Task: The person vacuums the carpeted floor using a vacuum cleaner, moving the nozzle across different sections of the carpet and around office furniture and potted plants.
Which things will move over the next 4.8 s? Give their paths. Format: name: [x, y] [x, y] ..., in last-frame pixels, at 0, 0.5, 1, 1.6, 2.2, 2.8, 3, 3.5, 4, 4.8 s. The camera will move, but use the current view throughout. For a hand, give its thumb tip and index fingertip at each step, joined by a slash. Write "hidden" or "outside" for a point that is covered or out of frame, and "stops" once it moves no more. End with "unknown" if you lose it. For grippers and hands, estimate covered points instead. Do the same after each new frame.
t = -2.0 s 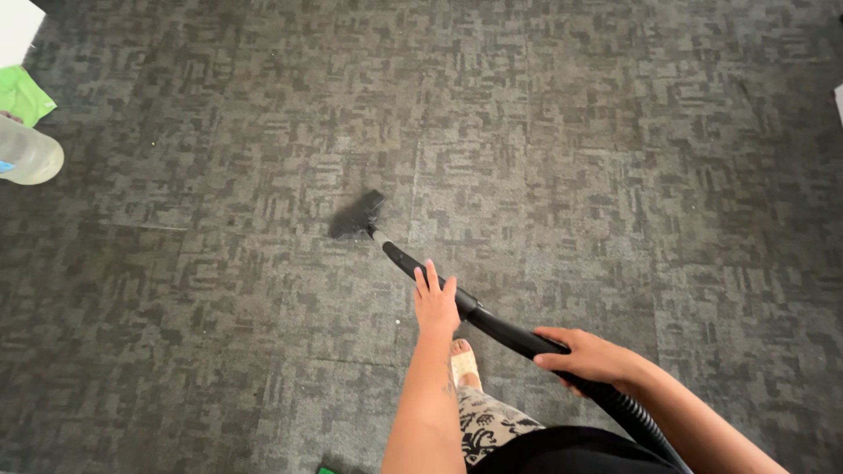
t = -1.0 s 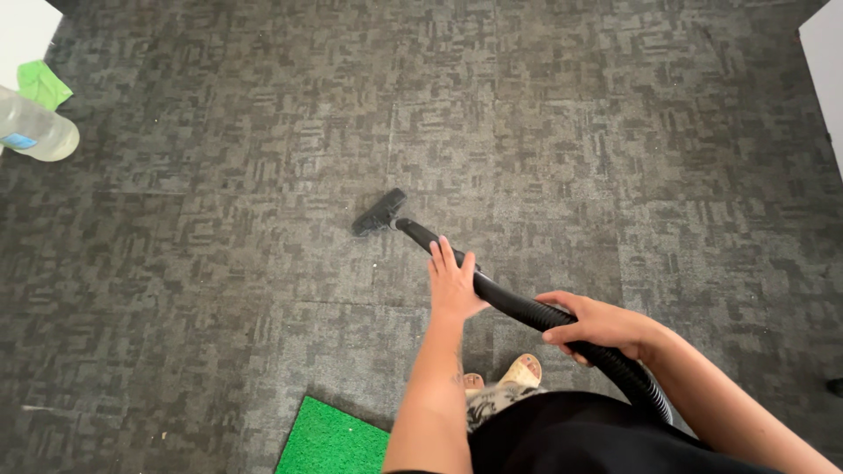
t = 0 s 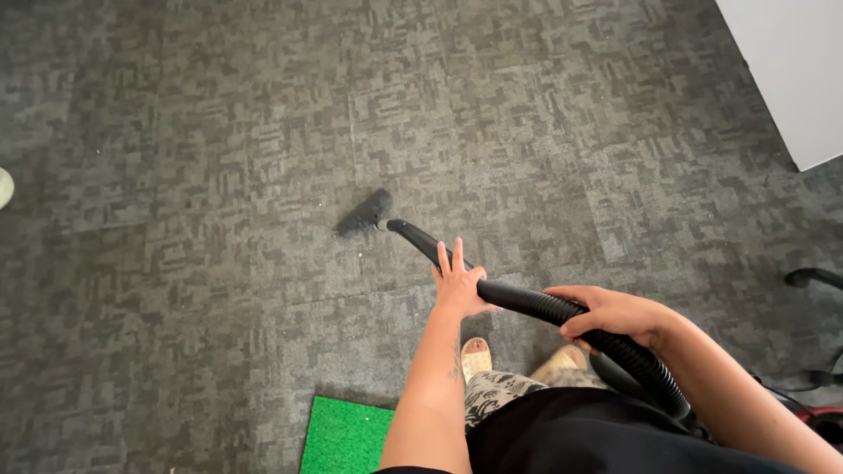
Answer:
vacuum cleaner with black hose, wand and floor nozzle: [485, 288] [539, 323] [610, 372] [568, 338] [487, 305] [424, 266] [429, 271] [458, 307] [548, 344] [576, 357]
left hand: [495, 309]/[482, 282] [542, 342]/[524, 308] [584, 367]/[593, 329] [534, 286]/[524, 291] [458, 259]/[458, 262] [412, 287]/[377, 270] [427, 304]/[400, 264] [449, 317]/[444, 279] [522, 324]/[519, 318] [531, 300]/[527, 304]
right hand: [562, 333]/[539, 298] [622, 357]/[604, 334] [741, 435]/[705, 400] outside/[719, 406] [705, 424]/[640, 365] [513, 316]/[507, 281] [525, 325]/[515, 290] [556, 354]/[542, 324] [679, 412]/[654, 372] outside/[764, 413]

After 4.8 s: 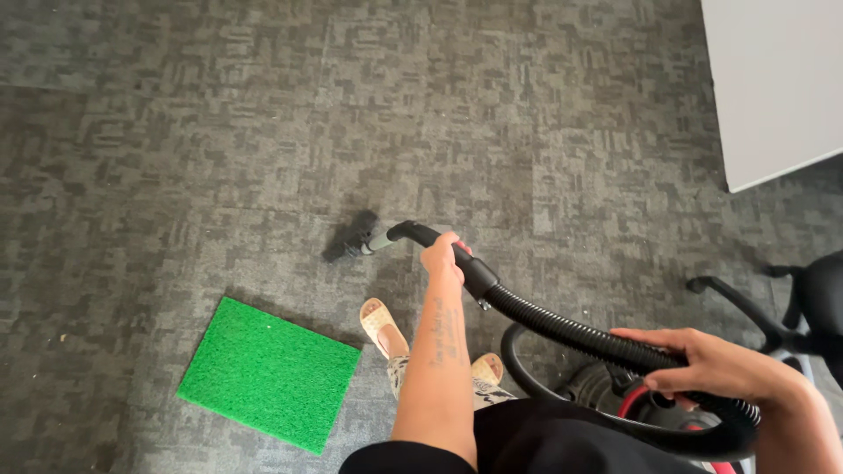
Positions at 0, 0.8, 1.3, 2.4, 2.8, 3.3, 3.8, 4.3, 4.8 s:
vacuum cleaner with black hose, wand and floor nozzle: [477, 275] [317, 147] [328, 146] [458, 296] [478, 311] [442, 295] [441, 329] [533, 390] [575, 424]
left hand: [456, 230]/[453, 235] [287, 126]/[293, 144] [336, 204]/[321, 210] [457, 280]/[436, 256] [463, 312]/[465, 284] [436, 315]/[434, 269] [427, 328]/[434, 305] [505, 373]/[510, 355] [545, 376]/[532, 352]
right hand: [640, 382]/[612, 332] [425, 213]/[423, 173] [417, 212]/[403, 183] [547, 343]/[515, 302] [594, 370]/[565, 335] [589, 395]/[562, 337] [566, 450]/[557, 395] outside/[680, 472] outside

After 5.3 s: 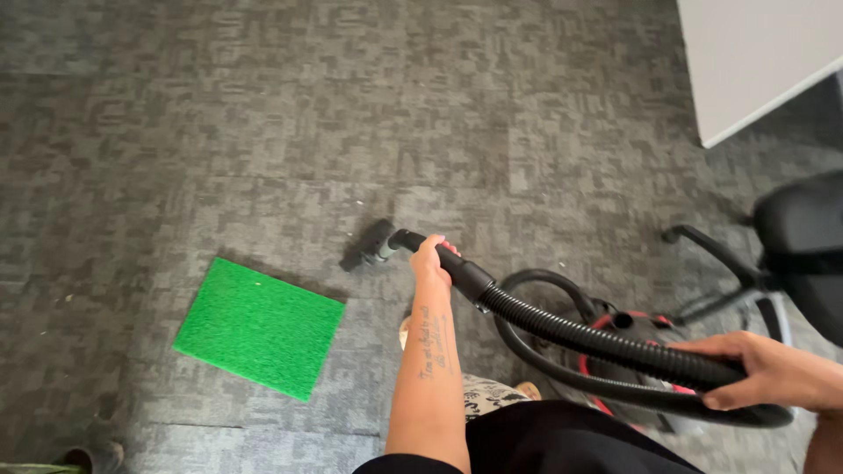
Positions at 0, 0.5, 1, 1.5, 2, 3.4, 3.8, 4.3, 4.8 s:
vacuum cleaner with black hose, wand and floor nozzle: [470, 278] [389, 213] [353, 136] [322, 47] outside outside outside outside outside
left hand: [441, 235]/[440, 238] [358, 169]/[359, 175] [320, 92]/[323, 101] [290, 22]/[294, 30] outside outside outside outside outside
right hand: [705, 403]/[661, 355] [619, 286]/[581, 253] [541, 161]/[521, 156] [484, 46]/[466, 48] [416, 4]/[411, 1] outside outside outside outside

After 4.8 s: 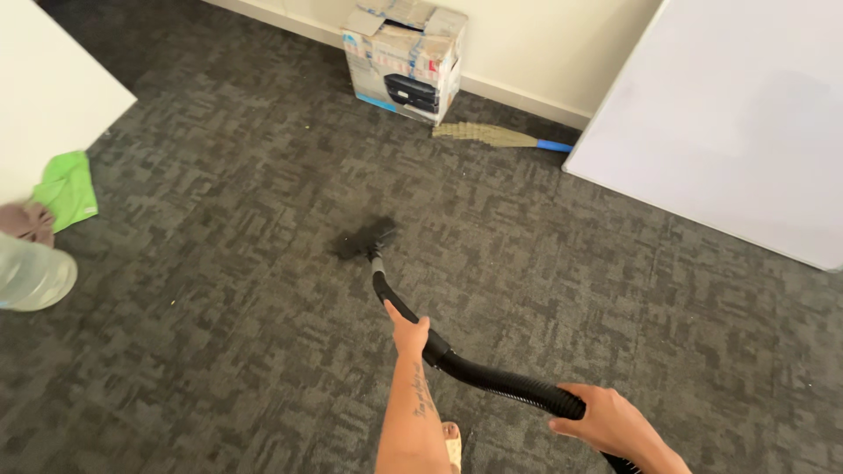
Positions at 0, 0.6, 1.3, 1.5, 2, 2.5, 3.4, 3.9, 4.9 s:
vacuum cleaner with black hose, wand and floor nozzle: [436, 349] [441, 320] [384, 348] [364, 342] [385, 325] [388, 315] [406, 286] [360, 253] [314, 197]
left hand: [426, 314]/[379, 296] [451, 325]/[414, 328] [420, 386]/[405, 370] [402, 415]/[389, 404] [403, 428]/[375, 376] [380, 417]/[363, 370] [353, 402]/[349, 377] [318, 414]/[310, 405] [217, 328]/[203, 325]
right hand: [555, 427]/[557, 401] [563, 422]/[573, 410] [461, 399]/[464, 408] [442, 377]/[444, 381] [456, 360]/[462, 361] [417, 342]/[426, 346] [395, 238]/[400, 239] [337, 193]/[344, 190] [295, 162]/[299, 166]

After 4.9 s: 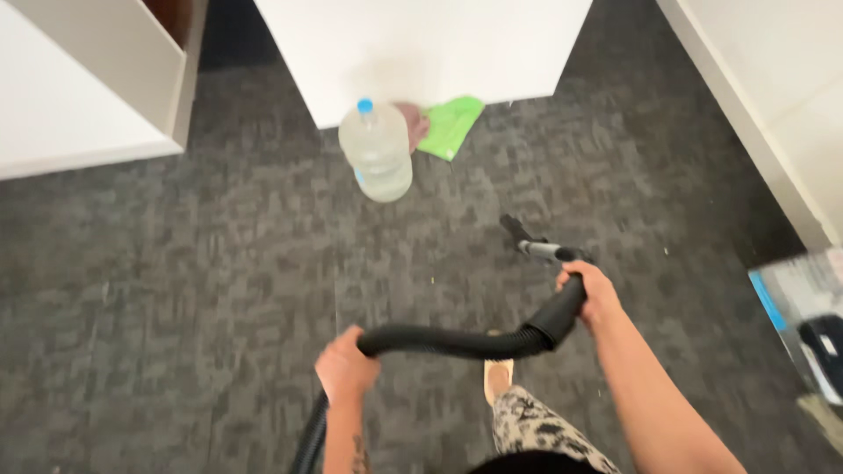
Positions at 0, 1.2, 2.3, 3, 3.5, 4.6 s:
vacuum cleaner with black hose, wand and floor nozzle: [553, 320] [554, 259] [538, 333] [571, 399] [547, 449] outside
left hand: [371, 351]/[364, 338] [439, 346]/[433, 334] [372, 385]/[377, 368] [393, 470]/[397, 449] outside outside
right hand: [561, 256]/[561, 262] [552, 233]/[559, 231] [530, 294]/[532, 295] [558, 351]/[560, 348] [541, 394]/[546, 393] [705, 470]/outside

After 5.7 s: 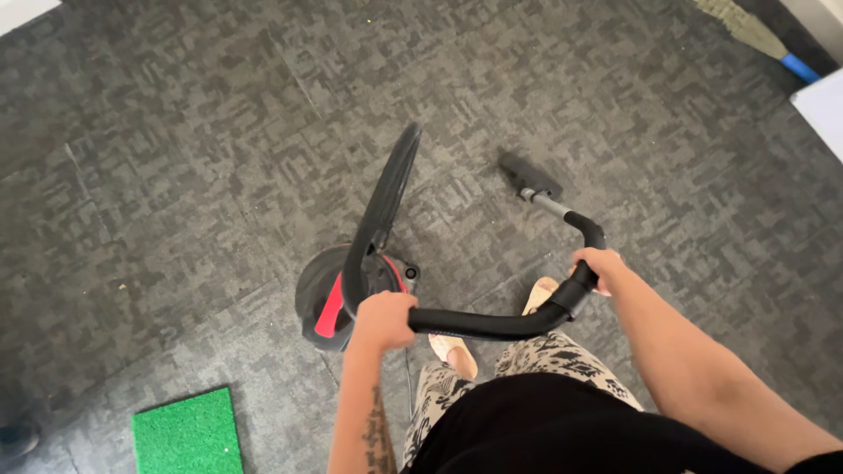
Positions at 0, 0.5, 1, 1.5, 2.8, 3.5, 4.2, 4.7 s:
vacuum cleaner with black hose, wand and floor nozzle: [568, 298] [601, 356] [634, 389] [662, 337] [632, 410] [755, 335] [810, 252] [813, 227]
left hand: [405, 327]/[412, 314] [442, 372]/[448, 365] [475, 378]/[483, 362] [474, 354]/[478, 347] [450, 341]/[452, 338] [475, 302]/[478, 295] [546, 212]/[546, 205] [560, 172]/[563, 165]
right hand: [569, 257]/[573, 257] [580, 310]/[588, 296] [609, 335]/[615, 322] [666, 294]/[679, 290] [643, 374]/[657, 362] [789, 306]/[834, 294] [828, 216]/outside [835, 197]/outside

